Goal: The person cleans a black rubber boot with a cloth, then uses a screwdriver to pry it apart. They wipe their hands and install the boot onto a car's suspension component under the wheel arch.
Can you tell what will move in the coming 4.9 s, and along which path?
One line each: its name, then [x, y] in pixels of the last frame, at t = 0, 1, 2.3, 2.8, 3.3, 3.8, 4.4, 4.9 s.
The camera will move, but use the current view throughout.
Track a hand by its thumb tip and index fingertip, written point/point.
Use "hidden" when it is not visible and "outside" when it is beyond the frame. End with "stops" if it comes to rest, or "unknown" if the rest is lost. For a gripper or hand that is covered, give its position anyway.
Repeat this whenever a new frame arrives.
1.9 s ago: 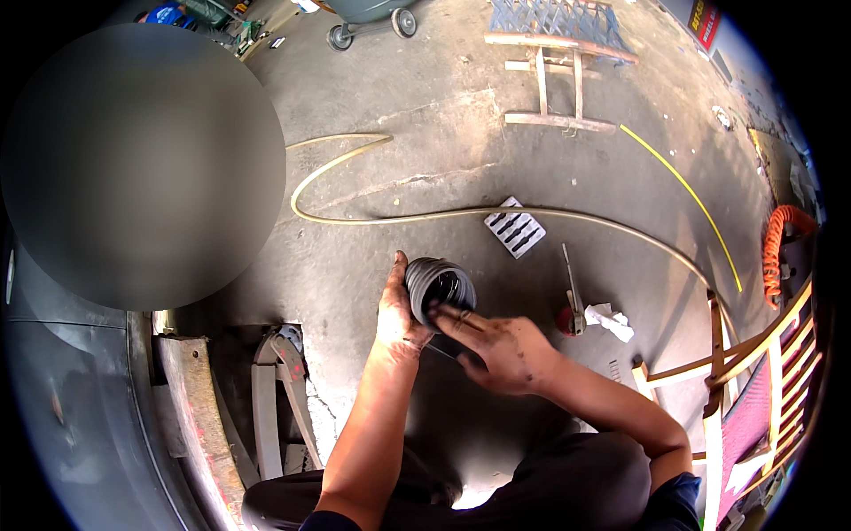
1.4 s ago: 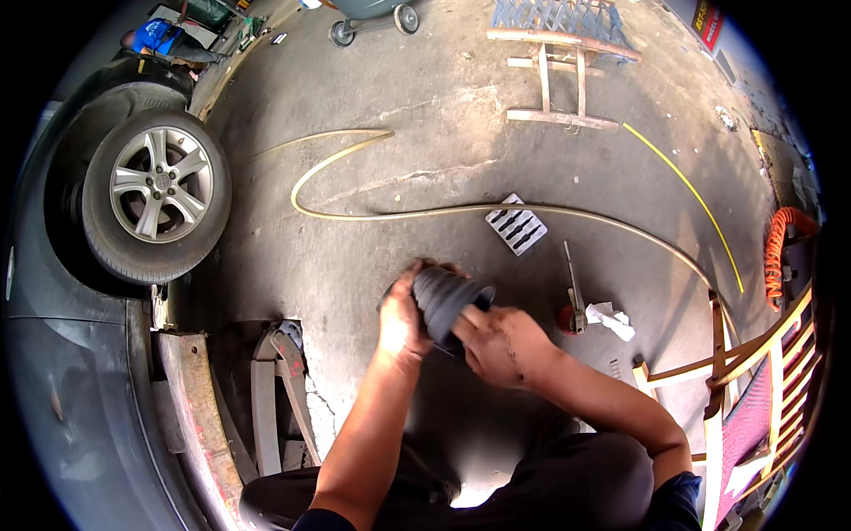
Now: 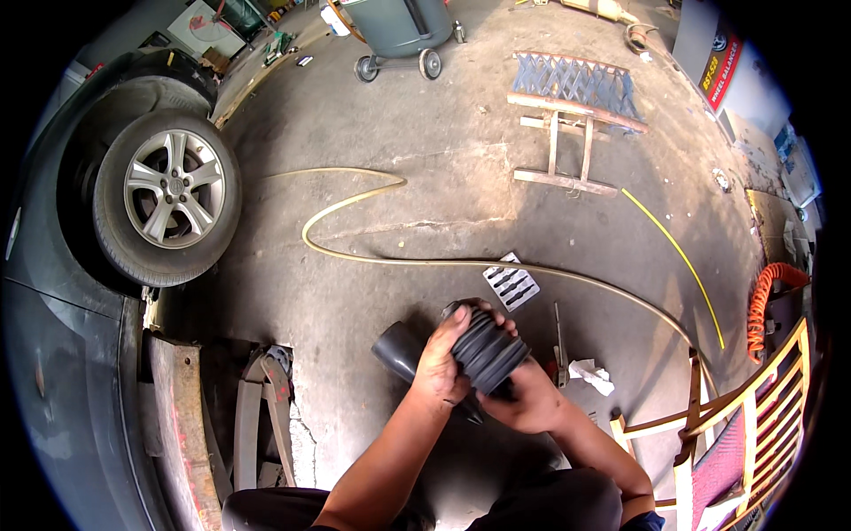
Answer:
black ribbed rubber boot: [488, 350] [449, 336] [488, 355] [476, 362] [458, 337] [438, 334] [438, 342] [445, 343]
left hand: [457, 311]/[484, 309] [418, 300]/[444, 299] [461, 309]/[471, 301] [448, 339]/[484, 317] [428, 302]/[442, 305] [403, 301]/[429, 307] [401, 301]/[428, 308] [418, 307]/[438, 313]
right hand: [486, 397]/[475, 373] [492, 388]/[468, 343] [484, 396]/[476, 375] [499, 404]/[480, 391] [476, 395]/[465, 370] [477, 400]/[453, 353] [468, 408]/[444, 366] [477, 392]/[453, 346]

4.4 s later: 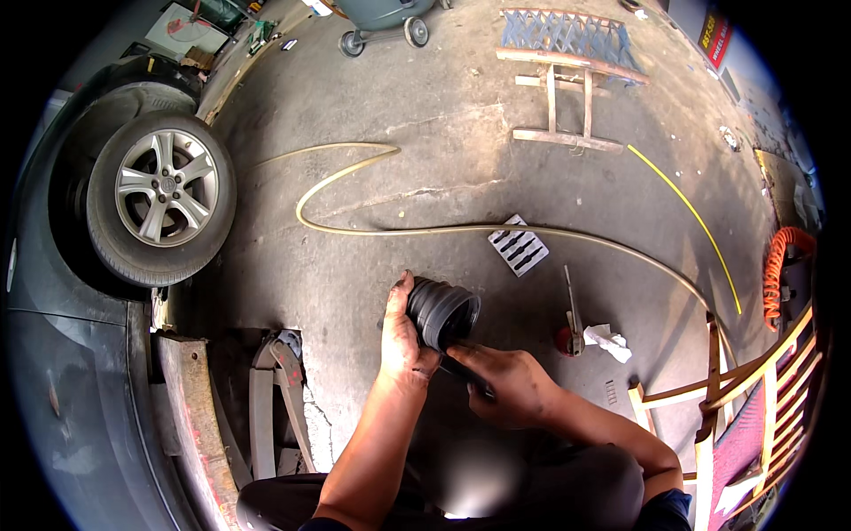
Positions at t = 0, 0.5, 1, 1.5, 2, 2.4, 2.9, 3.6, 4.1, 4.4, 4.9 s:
black ribbed rubber boot: [443, 313] [450, 314] [458, 313] [481, 337] [515, 345] [507, 343] [509, 330] [512, 328] [477, 337] [479, 347] [501, 328]
left hand: [400, 272]/[430, 278] [418, 277]/[441, 282] [428, 281]/[448, 276] [465, 304]/[477, 280] [492, 359]/[515, 295] [488, 314]/[498, 295] [471, 291]/[502, 280] [473, 287]/[500, 281] [454, 285]/[473, 290] [449, 274]/[466, 294] [465, 287]/[483, 281]
right hand: [478, 383]/[450, 338] [487, 364]/[457, 317] [499, 355]/[476, 326] [490, 377]/[482, 360] [542, 385]/[507, 336] [507, 384]/[492, 340] [510, 381]/[497, 344] [510, 380]/[488, 330] [510, 406]/[488, 375] [517, 399]/[492, 374] [480, 375]/[477, 347]

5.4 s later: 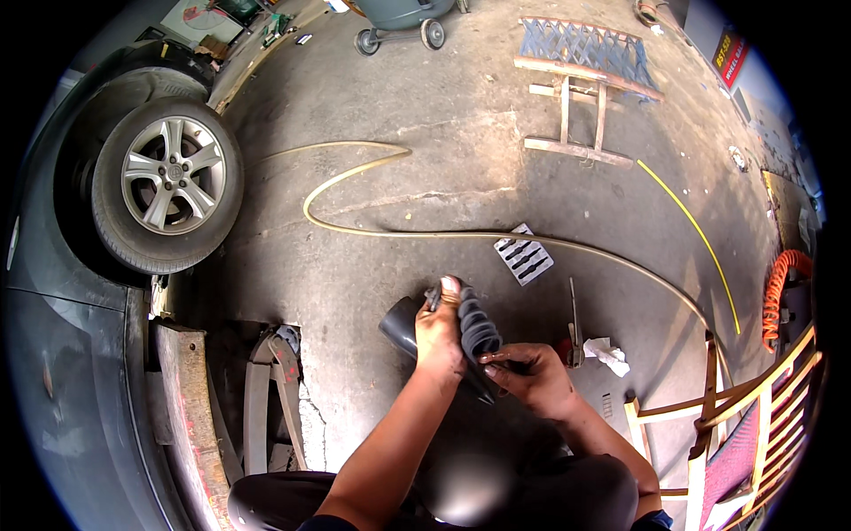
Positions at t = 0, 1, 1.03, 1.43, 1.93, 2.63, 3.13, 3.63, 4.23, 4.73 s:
black ribbed rubber boot: [476, 332] [442, 306] [443, 308] [456, 317] [475, 311] [488, 283] stops
black plastic cone: [406, 329] [406, 329] [406, 329] [406, 329] [406, 329] [406, 329] [422, 337] [314, 347] [293, 358] [296, 364]
red oil can with long spout: [570, 348] [570, 348] [570, 348] [570, 348] [570, 348] [583, 332] [529, 358] [94, 455] [136, 443] [165, 456]
left hand: [447, 276]/[461, 290] [402, 276]/[438, 275] [402, 276]/[438, 275] [421, 279]/[444, 281] [458, 264]/[469, 283] [491, 338]/[491, 315] [480, 356]/[489, 326] [370, 328]/[362, 297] [355, 339]/[352, 314] [344, 342]/[346, 330]
right hand: [492, 367]/[484, 361] [548, 323]/[529, 310] [547, 324]/[529, 311] [631, 316]/[619, 294] [579, 372]/[599, 318] [563, 353]/[575, 322] [566, 374]/[578, 328] [446, 379]/[418, 345] [409, 389]/[382, 363] [411, 389]/[388, 364]

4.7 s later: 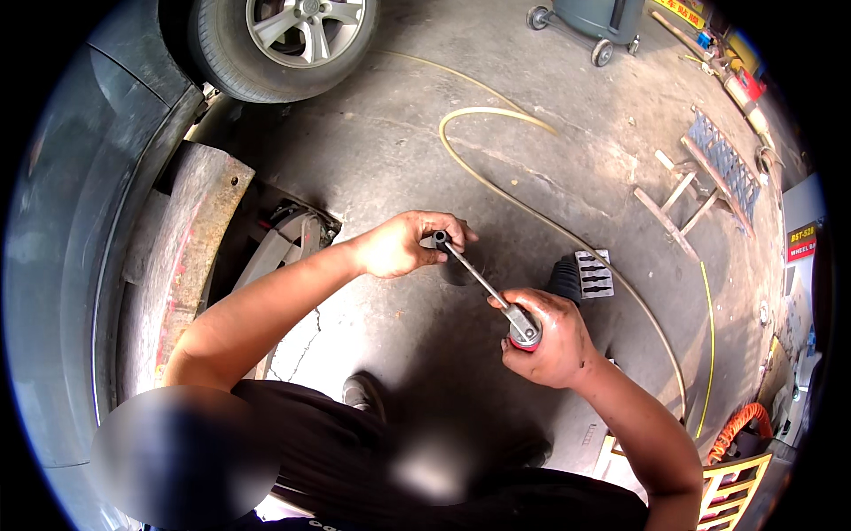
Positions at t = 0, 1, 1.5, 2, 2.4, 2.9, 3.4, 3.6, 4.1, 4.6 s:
black plastic cone: [455, 258] [491, 265] [500, 264] [507, 266] [496, 248] [479, 255] [537, 257] [530, 251] [486, 256] [530, 254]
red oil can with long spout: [523, 329] [555, 326] [558, 318] [559, 318] [600, 326] [575, 341] [604, 325] [617, 315] [633, 324] [623, 319]
left hand: [449, 260]/[462, 249] [450, 264]/[460, 240] [451, 262]/[464, 239] [449, 253]/[464, 241] [478, 253]/[469, 236] [480, 282]/[459, 260] [474, 230]/[464, 236] [475, 250]/[468, 233] [481, 288]/[456, 265] [480, 242]/[453, 223]
right hand: [513, 339]/[507, 304] [517, 337]/[514, 303] [518, 333]/[514, 300] [517, 331]/[513, 298] [547, 345]/[549, 312] [537, 368]/[539, 342] [533, 352]/[534, 316] [541, 345]/[541, 310] [561, 344]/[560, 316] [552, 344]/[548, 314]

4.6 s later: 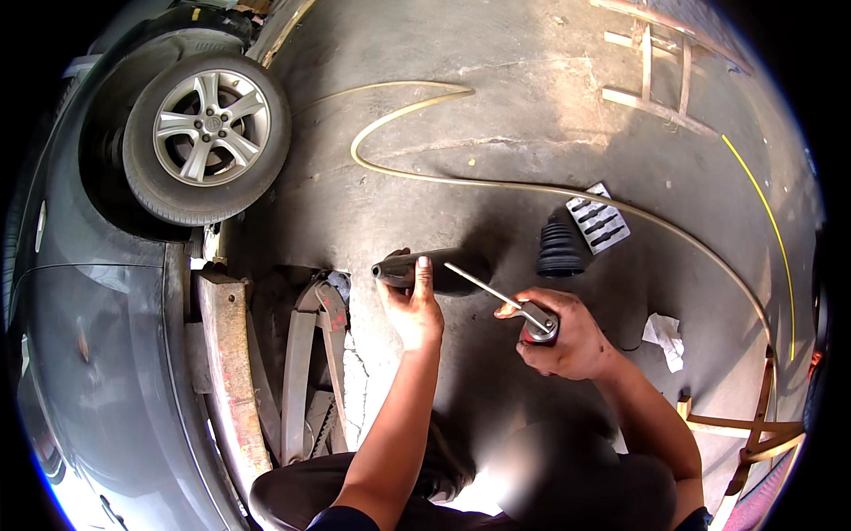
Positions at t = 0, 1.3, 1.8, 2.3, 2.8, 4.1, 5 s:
black plastic cone: [433, 272] [447, 270] [456, 268] [460, 271] [447, 273] [452, 273] [459, 270]
red oil can with long spout: [537, 325] [561, 327] [535, 319] [550, 315] [568, 321] [523, 342] [540, 335]
left hand: [430, 259]/[402, 251] [495, 287]/[456, 271] [427, 249]/[417, 246] [450, 256]/[437, 247] [503, 282]/[465, 268] [449, 271]/[417, 252] [446, 280]/[424, 246]
right hand: [529, 345]/[515, 312] [546, 350]/[533, 317] [528, 343]/[516, 319] [542, 335]/[534, 311] [558, 344]/[551, 317] [513, 361]/[498, 325] [530, 349]/[522, 323]

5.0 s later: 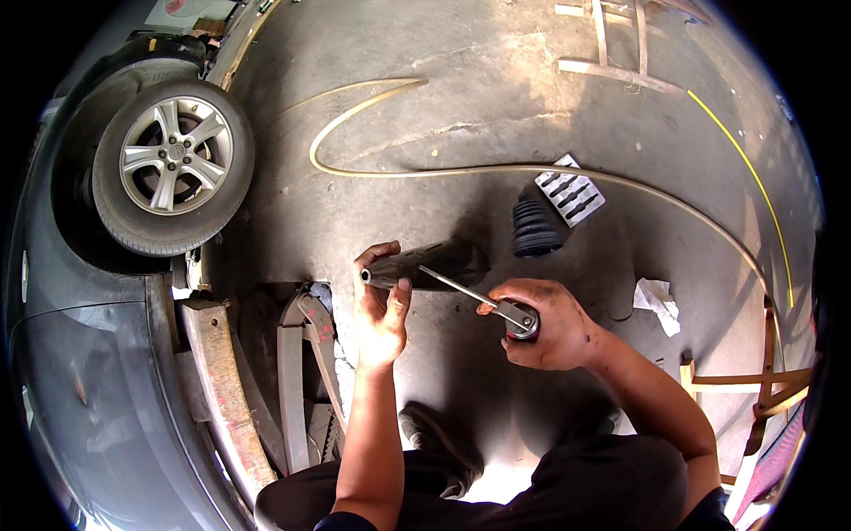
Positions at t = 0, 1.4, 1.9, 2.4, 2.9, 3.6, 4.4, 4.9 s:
black plastic cone: [425, 267] [437, 261] [433, 262] [438, 260] [446, 293] [435, 291] [441, 266] [438, 286]
red oil can with long spout: [520, 321] [564, 309] [559, 315] [624, 294] [621, 304] stops
left hand: [414, 279]/[386, 248] [485, 267]/[428, 263] [483, 279]/[428, 272] [397, 233]/[392, 237] [408, 247]/[409, 248] [353, 248]/[359, 250] [326, 254]/[332, 255] [352, 259]/[357, 263]
right hand: [512, 338]/[498, 312] [558, 329]/[551, 296] [556, 329]/[547, 299] [610, 291]/[627, 263] [472, 348]/[484, 264] [502, 340]/[504, 286] [581, 266]/[519, 281] [468, 354]/[459, 302]

